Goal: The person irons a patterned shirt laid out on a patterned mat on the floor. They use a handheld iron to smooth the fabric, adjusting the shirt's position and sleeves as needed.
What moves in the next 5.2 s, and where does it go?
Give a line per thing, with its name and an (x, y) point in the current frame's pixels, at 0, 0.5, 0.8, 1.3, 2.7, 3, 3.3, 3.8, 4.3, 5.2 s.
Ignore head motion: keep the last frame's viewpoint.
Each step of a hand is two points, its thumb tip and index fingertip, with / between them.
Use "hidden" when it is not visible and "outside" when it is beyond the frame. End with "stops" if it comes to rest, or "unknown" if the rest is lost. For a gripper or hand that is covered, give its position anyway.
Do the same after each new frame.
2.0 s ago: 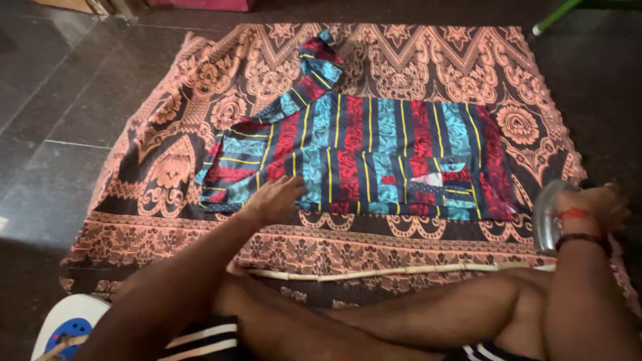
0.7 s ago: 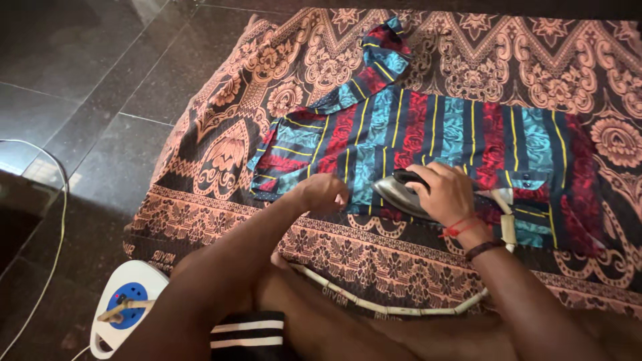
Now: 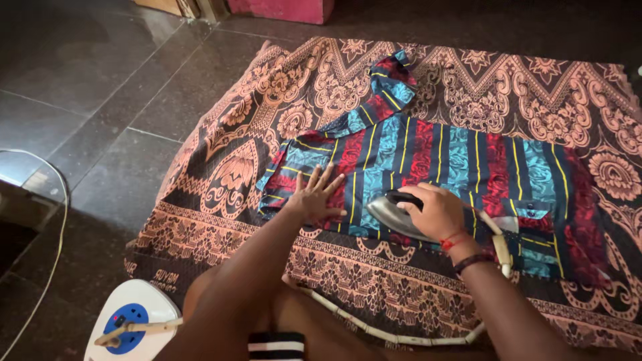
steel clothes iron with black handle: (404, 216) (373, 204) (382, 185) (357, 194) (313, 204) (311, 200) (312, 208) (383, 202) (384, 206) (430, 211)
left hand: (346, 216)/(342, 173) (325, 196)/(323, 170) (304, 190)/(297, 178) (291, 196)/(285, 188) (274, 171)/(264, 176) (275, 171)/(265, 177) (275, 173)/(262, 180) (266, 181)/(260, 183) (334, 176)/(338, 165) (357, 206)/(352, 173)
right hand: (400, 200)/(402, 188) (370, 186)/(374, 177) (380, 166)/(391, 162) (357, 177)/(361, 170) (299, 193)/(306, 180) (300, 183)/(308, 175) (306, 194)/(307, 180) (377, 183)/(388, 175) (378, 186)/(388, 183) (430, 189)/(450, 188)

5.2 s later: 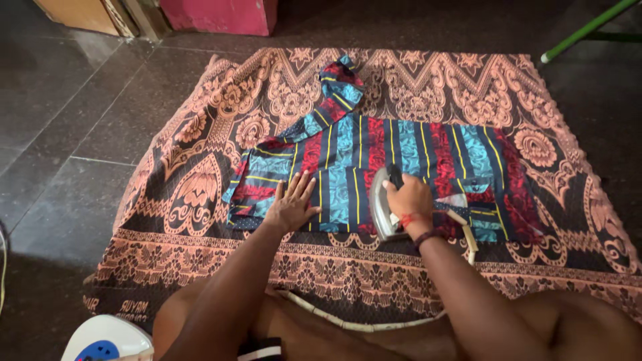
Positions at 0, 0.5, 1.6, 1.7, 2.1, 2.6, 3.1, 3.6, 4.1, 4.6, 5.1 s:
steel clothes iron with black handle: (388, 204) (405, 218) (454, 200) (459, 202) (464, 206) (467, 205) (469, 216) (498, 213) (507, 217) (500, 214) (389, 209)
left hand: (321, 209)/(312, 178) (319, 209)/(310, 179) (365, 214)/(359, 185) (362, 212)/(355, 183) (358, 211)/(349, 181) (358, 211)/(350, 182) (359, 212)/(350, 183) (356, 210)/(349, 181) (344, 205)/(333, 177) (333, 197)/(316, 173) (321, 194)/(311, 174)
right hand: (385, 183)/(402, 180) (396, 202)/(407, 201) (436, 181)/(450, 182) (445, 183)/(459, 183) (450, 187)/(464, 191) (456, 189)/(471, 191) (462, 199)/(476, 198) (494, 195)/(508, 192) (517, 195)/(526, 202) (500, 191)/(513, 191) (383, 188)/(393, 181)

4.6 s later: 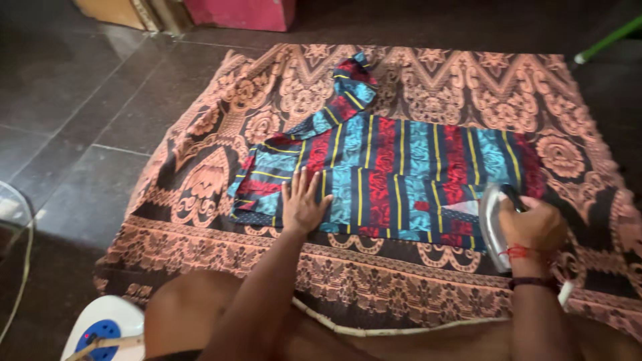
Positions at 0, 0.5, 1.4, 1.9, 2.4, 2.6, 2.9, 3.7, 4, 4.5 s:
steel clothes iron with black handle: (503, 225) (377, 212) (472, 239) (609, 259) (606, 269) stops
blue and red striped shirt: (384, 178) (384, 178) (384, 178) (384, 178) (384, 178) (384, 178) (389, 179) (389, 179) (384, 184) (403, 188)
left hand: (332, 197)/(316, 171) (320, 193)/(311, 172) (318, 191)/(308, 168) (321, 194)/(312, 170) (306, 182)/(300, 186) (309, 216)/(295, 230) (281, 199)/(285, 223) (253, 188)/(249, 204) (251, 166)/(258, 163) (367, 212)/(369, 203)
right hand: (506, 200)/(521, 201) (382, 190)/(393, 184) (475, 208)/(487, 210) (617, 240)/(640, 250) (437, 222)/(448, 190) (435, 208)/(446, 178) (450, 201)/(455, 195) (449, 278)/(458, 287) (396, 274)/(421, 280) (379, 245)/(407, 187)

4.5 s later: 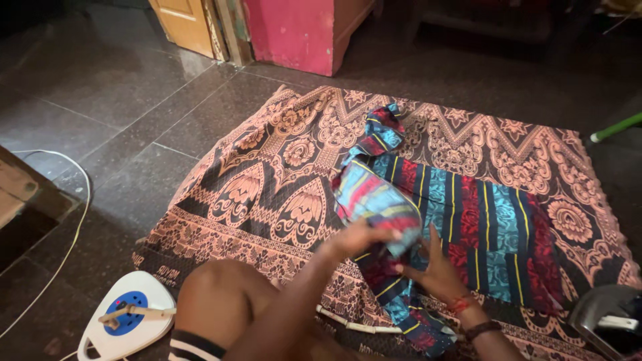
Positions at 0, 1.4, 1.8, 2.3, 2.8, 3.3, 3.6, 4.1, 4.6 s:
blue and red striped shirt: (426, 223) (449, 233) (454, 238) (462, 244) (476, 257) (500, 227) (438, 152) (398, 165) (399, 168)
left hand: (394, 233)/(396, 228) (398, 211)/(389, 210) (413, 224)/(404, 219) (389, 279)/(420, 239) (388, 250)/(397, 224) (370, 203)/(372, 194) (339, 191)/(341, 195) (354, 187)/(353, 179) (360, 193)/(350, 173)
right hand: (399, 269)/(430, 221) (472, 255)/(472, 238) (437, 263)/(442, 248) (503, 228)/(478, 224) (487, 247)/(475, 241) (506, 158)/(511, 145) (402, 106)/(403, 88) (374, 253)/(375, 251) (364, 210)/(373, 204)

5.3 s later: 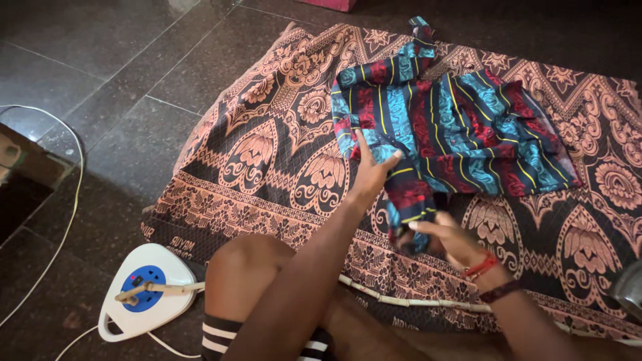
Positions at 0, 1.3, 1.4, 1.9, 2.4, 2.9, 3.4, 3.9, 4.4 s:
blue and red striped shirt: (441, 135) (446, 149) (447, 150) (445, 156) (464, 168) (450, 174) (447, 185) (424, 162) (423, 157)
left hand: (398, 152)/(354, 132) (339, 169)/(328, 154) (336, 168)/(331, 156) (356, 168)/(334, 157) (332, 167)/(332, 164) (335, 190)/(321, 194) (285, 167)/(271, 173) (298, 152)/(281, 144) (294, 131)/(281, 118)
right hand: (412, 225)/(404, 223) (536, 194)/(532, 197) (544, 190)/(543, 197) (581, 203)/(576, 212) (568, 283)/(570, 302) (536, 265)/(553, 263) (526, 273)/(544, 265) (393, 191)/(394, 177) (344, 167)/(342, 147)

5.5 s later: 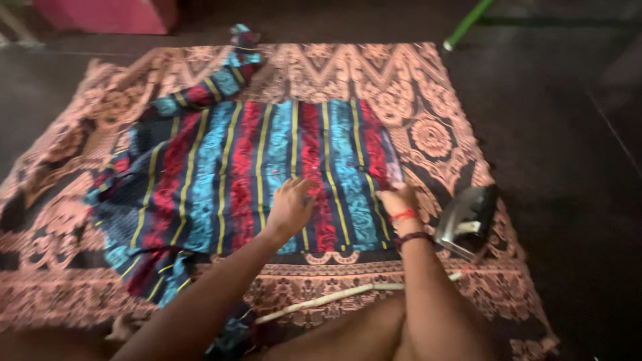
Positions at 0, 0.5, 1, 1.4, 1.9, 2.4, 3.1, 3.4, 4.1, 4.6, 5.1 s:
blue and red striped shirt: (256, 178) (264, 175) (267, 179) (264, 174) (259, 172) (277, 172) (223, 185) (270, 179) (243, 167) (203, 166) (190, 165)
left hand: (310, 198)/(313, 189) (389, 179)/(405, 173) (391, 158)/(397, 156) (395, 149)/(398, 145) (266, 200)/(264, 180) (179, 239)/(163, 250) (121, 224)/(98, 236) (109, 216)/(108, 223) (122, 185)/(115, 195) (83, 170)/(88, 158) (127, 188)/(106, 184)
right hand: (381, 194)/(391, 189) (385, 183)/(383, 179) (383, 188)/(385, 179) (390, 205)/(398, 201) (389, 226)/(401, 218) (268, 271)/(275, 263) (224, 351)/(242, 341) (242, 287)/(247, 295) (159, 155)/(151, 147) (138, 133)/(134, 132) (140, 82)/(143, 74)

